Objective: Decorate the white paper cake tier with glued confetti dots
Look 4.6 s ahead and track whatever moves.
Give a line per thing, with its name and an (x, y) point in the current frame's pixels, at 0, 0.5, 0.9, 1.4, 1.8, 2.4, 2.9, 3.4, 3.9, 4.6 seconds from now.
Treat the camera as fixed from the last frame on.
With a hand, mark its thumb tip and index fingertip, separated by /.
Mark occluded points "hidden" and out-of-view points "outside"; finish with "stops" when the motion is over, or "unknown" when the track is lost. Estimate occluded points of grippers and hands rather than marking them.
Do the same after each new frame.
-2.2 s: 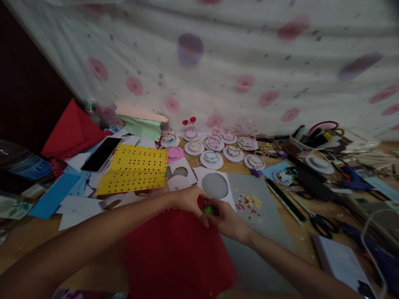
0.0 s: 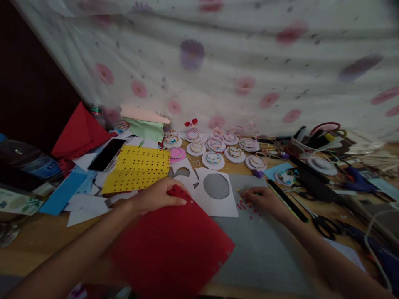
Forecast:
red paper sheet with punched edges: (173, 244) (191, 171) (181, 194) (182, 202) (190, 213) (188, 221) stops
small green craft punch: hidden hidden (260, 212) (220, 240) (236, 238) (235, 237) (236, 238) (235, 238) (234, 242) (227, 239)
left hand: (187, 202)/(191, 198) (180, 237)/(195, 236) (185, 234)/(193, 236) (201, 251)/(206, 243) (222, 261)/(225, 247) (215, 261)/(223, 247) (210, 260)/(221, 246) (209, 260)/(221, 247) (215, 268)/(225, 238) (213, 270)/(221, 229)
right hand: (242, 192)/(246, 200) (255, 197)/(255, 201) (262, 215)/(254, 207) (221, 242)/(221, 238) (236, 240)/(234, 232) (236, 240)/(234, 237) (237, 240)/(235, 237) (237, 243)/(234, 238) (237, 247)/(232, 240) (236, 229)/(230, 228)

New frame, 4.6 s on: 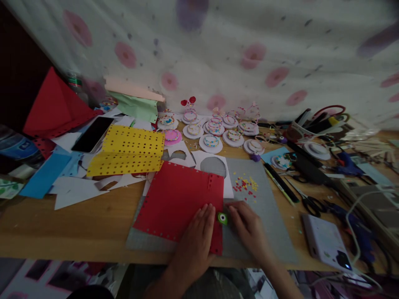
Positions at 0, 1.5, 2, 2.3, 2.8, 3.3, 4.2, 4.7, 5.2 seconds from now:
red paper sheet with punched edges: (183, 205) (180, 204) (180, 204) (180, 204) (182, 207) (177, 206) (171, 205) (179, 204) (210, 184)
small green craft punch: (222, 218) hidden hidden hidden (222, 217) (222, 217) (216, 219) (256, 219) (268, 275)

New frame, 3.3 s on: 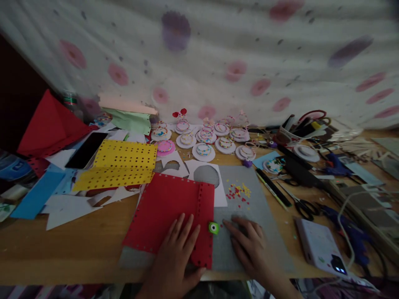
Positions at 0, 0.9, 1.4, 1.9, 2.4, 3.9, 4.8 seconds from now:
red paper sheet with punched edges: (175, 218) (168, 216) (175, 215) (203, 194) (197, 202) (193, 201) (190, 199)
small green craft punch: (214, 228) (209, 230) (239, 231) (248, 289) (206, 248) (192, 241) (186, 235)
left hand: (198, 265)/(201, 226) (202, 274)/(199, 233) (179, 239)/(190, 230) (183, 284)/(211, 289) (172, 248)/(175, 245) (185, 231)/(180, 252) (198, 228)/(196, 239)
right hand: (235, 241)/(223, 224) (213, 236)/(202, 226) (246, 234)/(232, 213) (263, 277)/(232, 254) (204, 221)/(202, 232) (195, 238)/(192, 237) (189, 234)/(196, 241)

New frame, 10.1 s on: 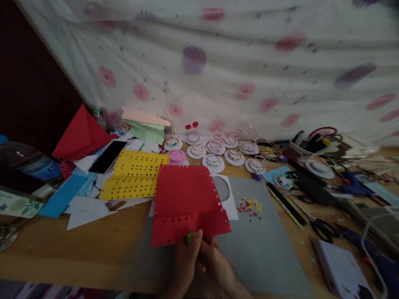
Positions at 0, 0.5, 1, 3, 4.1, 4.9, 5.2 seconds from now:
red paper sheet with punched edges: (187, 203) (195, 200) hidden (180, 204) (183, 219) (189, 215) (188, 210)
small green craft punch: (190, 238) (204, 245) (257, 218) (254, 214) (207, 252) (205, 249) (202, 244)
left hand: (201, 230)/(199, 238) (191, 213)/(189, 212) unknown
right hand: (192, 238)/(194, 242) (206, 243)/(201, 240) (251, 204)/(246, 211) (254, 208)/(250, 209) (208, 249)/(204, 238) (208, 243)/(207, 245) (207, 243)/(211, 249)

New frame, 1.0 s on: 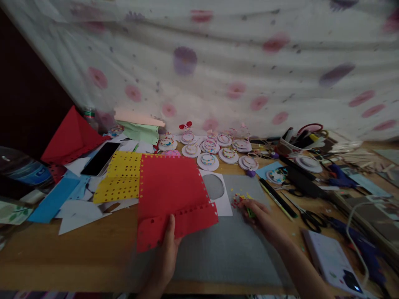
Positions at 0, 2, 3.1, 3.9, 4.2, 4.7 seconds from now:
red paper sheet with punched edges: hidden (176, 204) (178, 217) (184, 214) (183, 209) (181, 210)
small green craft punch: (250, 213) (247, 209) (202, 248) (200, 245) (197, 240) (196, 242)
right hand: (244, 200)/(239, 207) (246, 203)/(243, 205) (202, 245)/(199, 235) (202, 240)/(202, 242) (201, 239)/(206, 245) (200, 236)/(203, 244)

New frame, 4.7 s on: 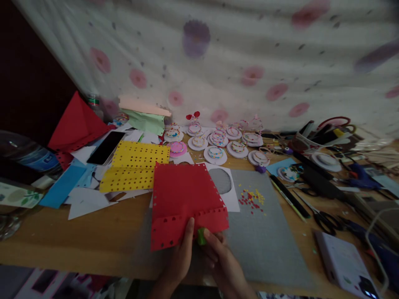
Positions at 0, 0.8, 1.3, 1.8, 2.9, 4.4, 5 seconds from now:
red paper sheet with punched edges: (186, 203) (178, 205) (181, 203) (176, 197) (179, 198) (180, 205) (171, 205)
small green craft punch: (202, 237) (195, 235) (199, 233) (222, 225) (205, 239) (205, 232) (197, 231)
left hand: (191, 220)/(189, 218) (206, 227)/(206, 235) (195, 214)/(199, 217) (184, 208)/(190, 203) (195, 215)/(191, 210) (195, 219)/(186, 212) (213, 230)/(212, 235)
right hand: (206, 231)/(208, 240) (198, 233)/(199, 230) (201, 228)/(197, 229) (226, 219)/(218, 220) (203, 249)/(203, 237) (209, 228)/(209, 229) (201, 232)/(202, 233)

